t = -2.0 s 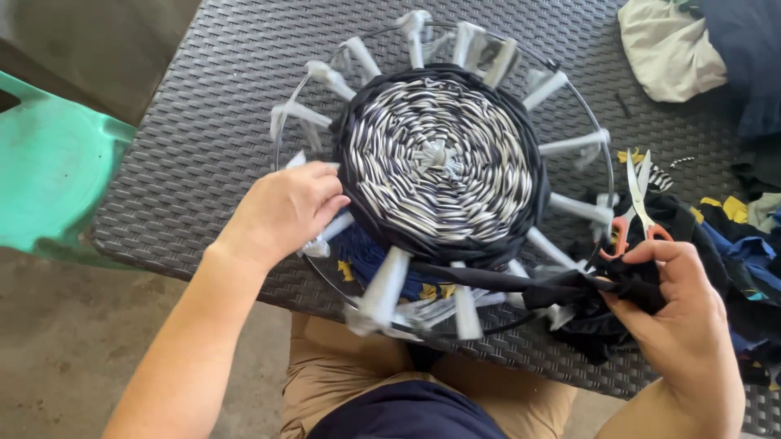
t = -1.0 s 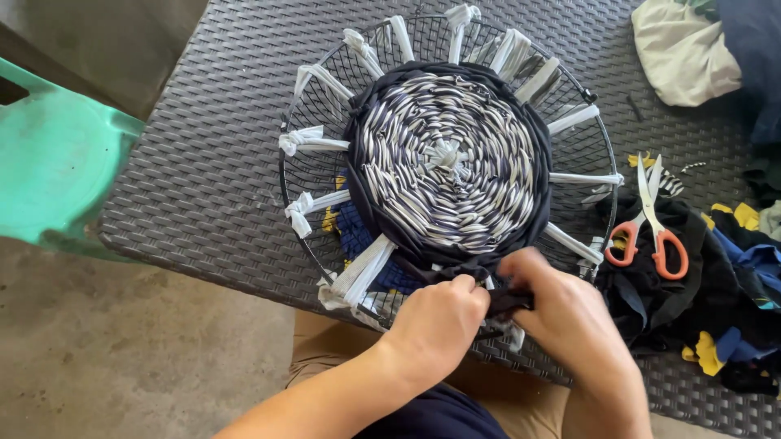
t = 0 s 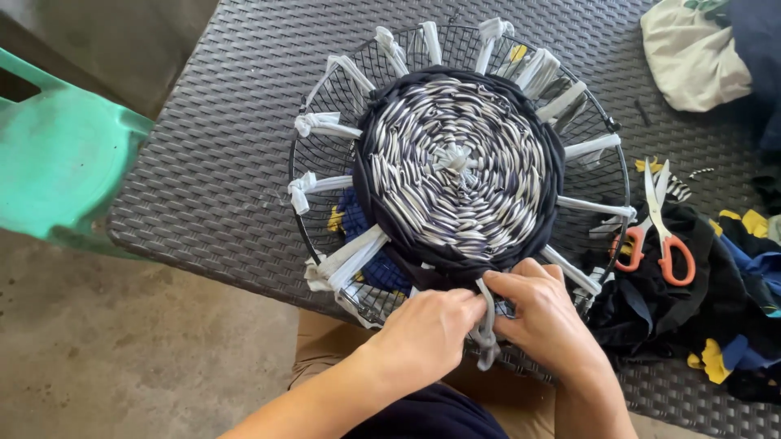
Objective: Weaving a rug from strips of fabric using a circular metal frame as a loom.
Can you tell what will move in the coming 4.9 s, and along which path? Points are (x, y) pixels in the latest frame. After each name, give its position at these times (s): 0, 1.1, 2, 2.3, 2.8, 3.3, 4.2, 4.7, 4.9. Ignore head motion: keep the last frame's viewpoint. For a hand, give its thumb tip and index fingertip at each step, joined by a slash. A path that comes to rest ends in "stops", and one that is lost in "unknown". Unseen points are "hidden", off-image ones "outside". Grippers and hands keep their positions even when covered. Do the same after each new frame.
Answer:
black fabric strip: (470, 288) (528, 281) (458, 285) (512, 285) (502, 276) (520, 288) (526, 279) (532, 279) (536, 295)
left hand: (463, 320)/(467, 319) (405, 303)/(407, 275) (455, 319)/(463, 305) (453, 363)/(456, 343) (338, 300)/(350, 294) (486, 315)/(494, 297) (432, 352)/(438, 339) (406, 323)/(418, 285) (512, 348)/(529, 281)
right hand: (493, 321)/(485, 285) (537, 293)/(556, 282) (477, 312)/(477, 289) (521, 286)/(519, 272) (516, 289)/(516, 269) (524, 278)/(519, 267) (541, 287)/(536, 269) (564, 301)/(564, 290) (530, 308)/(530, 286)

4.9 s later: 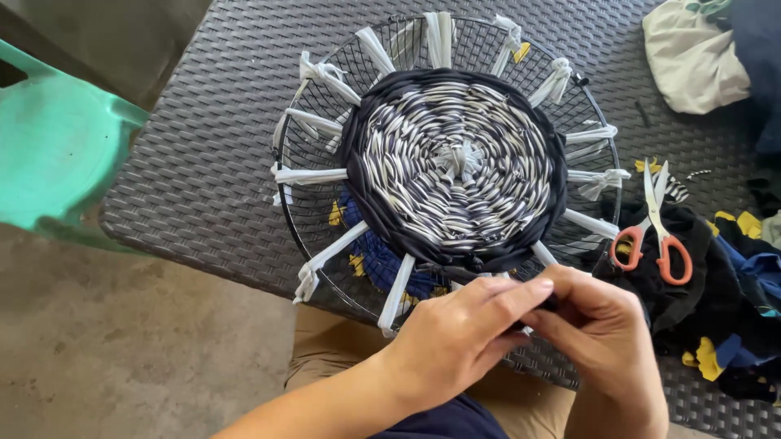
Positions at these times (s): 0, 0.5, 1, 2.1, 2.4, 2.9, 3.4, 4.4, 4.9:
black fabric strip: (543, 301) (489, 291) (453, 296) (545, 281) (542, 305) (508, 290) (450, 287) (508, 286) (527, 275)
left hand: (518, 354)/(539, 288) (469, 305)/(469, 296) (437, 323)/(447, 311) (325, 285)/(332, 282) (508, 322)/(507, 245) (495, 304)/(498, 287) (428, 316)/(446, 310) (348, 305)/(363, 305) (345, 262)/(358, 247)
right hand: (535, 314)/(536, 292) (504, 312)/(493, 277) (480, 306)/(482, 297) (578, 296)/(570, 273) (580, 302)/(579, 291) (510, 305)/(516, 292) (474, 313)/(469, 286) (544, 265)/(518, 263) (564, 295)/(575, 286)

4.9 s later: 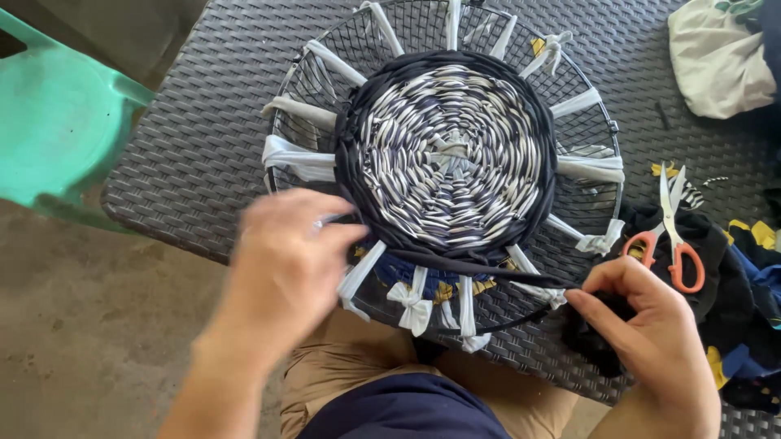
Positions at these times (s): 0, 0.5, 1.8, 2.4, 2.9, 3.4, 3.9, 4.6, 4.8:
black fabric strip: (531, 278) (459, 291) (487, 281) (507, 288) (533, 283) (475, 296) (523, 253) (487, 272) (504, 278)
left hand: (346, 261)/(360, 246) (450, 273)/(444, 270) (419, 299)/(424, 282) (348, 222)/(354, 214) (495, 304)/(512, 293) (448, 308)/(450, 310) (442, 350)/(440, 331) (372, 282)/(377, 272) (477, 293)/(486, 281)
right hand: (568, 300)/(580, 291) (478, 302)/(480, 287) (493, 285)/(486, 271) (544, 292)/(549, 294) (546, 263)/(542, 253) (484, 309)/(479, 280) (534, 268)/(533, 251) (507, 290)/(528, 295) (507, 296)/(519, 290)

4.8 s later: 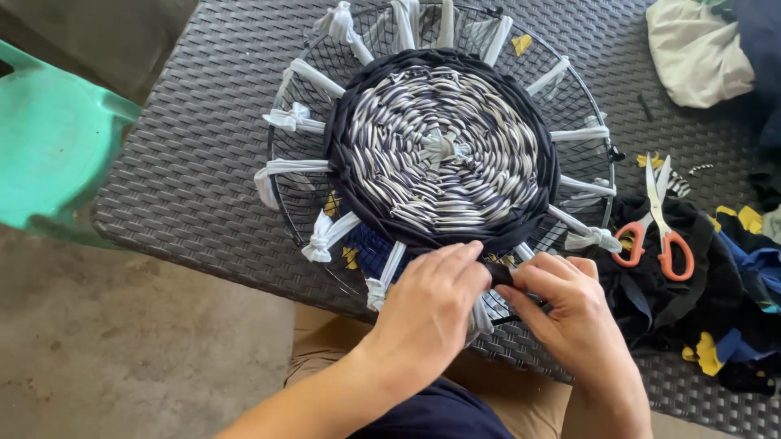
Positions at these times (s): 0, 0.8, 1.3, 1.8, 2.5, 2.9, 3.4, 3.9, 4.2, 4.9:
orange-handled scissors: (655, 216) (655, 216) (646, 213) (658, 238) (516, 319) (516, 316) (510, 312) (553, 306) (532, 170) (531, 182)
black fabric strip: (498, 273) (463, 274) (470, 264) (457, 247) (458, 234) (461, 241) (464, 244) (457, 244) (445, 256) (440, 241)
bunch of black fabric scraps: (659, 293) (659, 293) (659, 293) (659, 293) (659, 293) (659, 293) (659, 293) (659, 293) (659, 293) (641, 273)
left hand: (471, 289)/(480, 276) (486, 281)/(473, 276) (466, 273)/(459, 268) (457, 252)/(464, 234) (457, 243)/(438, 211) (463, 252)/(428, 200) (464, 254)/(429, 199) (459, 254)/(440, 215) (471, 309)/(479, 302) (426, 267)/(442, 255)
right hand: (501, 291)/(513, 284) (617, 231)/(635, 221) (624, 253)/(663, 256) (625, 277)/(611, 270) (531, 398)/(536, 348) (529, 386)/(536, 361) (525, 383)/(538, 359) (551, 373)/(552, 334) (528, 217)/(561, 186) (690, 249)/(701, 244)

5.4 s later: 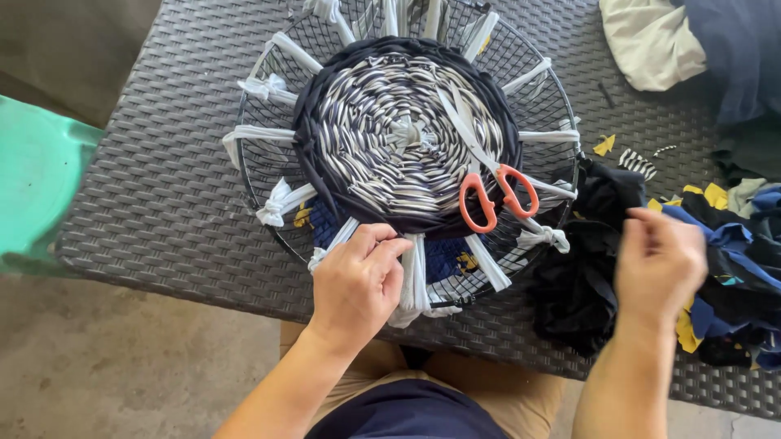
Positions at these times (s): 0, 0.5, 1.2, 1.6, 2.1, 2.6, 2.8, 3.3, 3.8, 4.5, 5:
orange-handled scissors: (486, 163) (486, 163) (486, 163) (486, 163) (486, 163) (479, 159) (473, 163) (482, 163) (538, 189) (539, 221) (544, 218)
long black fabric strip: hidden (658, 155) (528, 320) (411, 247) (266, 173) (285, 180) (277, 121) (277, 152) (279, 156) (269, 160) (271, 157)
bunch of black fabric scraps: (600, 250) (611, 244) (587, 261) (582, 280) (576, 280) (553, 280) stops
left hand: (391, 256)/(405, 245) (392, 254)/(406, 243) (509, 318)/(527, 265) (265, 165)/(278, 169) (214, 164)/(200, 154) (263, 183)/(266, 187) (236, 154)/(238, 125) (407, 283)/(421, 272) (439, 255)/(444, 255) (454, 302)/(452, 278) (447, 305)/(459, 291)
right hand: (624, 223)/(631, 214) (641, 195)/(673, 162) (566, 305)/(559, 283) (582, 319)/(578, 292) (671, 230)/(670, 234) (509, 191)/(533, 180) (461, 205)/(511, 189) (470, 216)/(522, 185) (591, 237)/(546, 214) (486, 302)/(488, 275) (487, 284)/(488, 279)

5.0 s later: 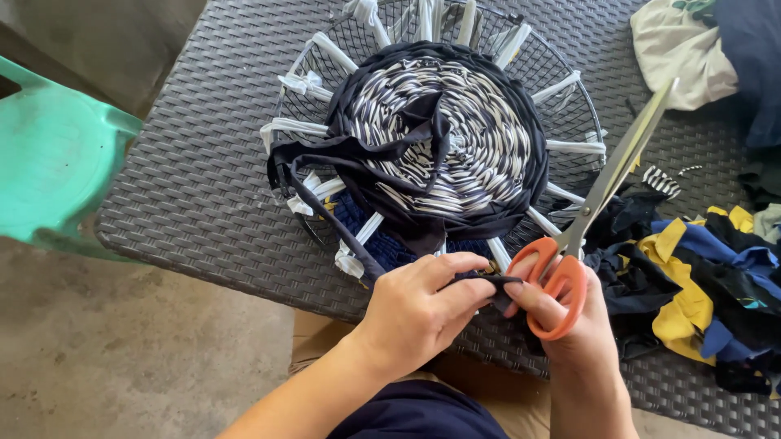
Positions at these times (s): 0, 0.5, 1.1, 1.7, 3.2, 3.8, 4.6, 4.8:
orange-handled scissors: (582, 222) (573, 232) (593, 232) (580, 225) (495, 312) (498, 312) (624, 239) (632, 246)
left hand: (476, 303)/(490, 289) (483, 293)/(487, 283) (484, 306)/(471, 293) (488, 306)/(488, 296) (459, 268)/(453, 270) (454, 267)/(449, 267) (486, 333)/(494, 327) (529, 419)/(567, 405)
right hand: (514, 287)/(514, 282) (510, 305)/(505, 276) (517, 285)/(518, 280) (520, 294)/(509, 283) (514, 389)/(508, 359) (514, 379)/(523, 365) (590, 284)/(623, 246) (450, 354)/(413, 309)

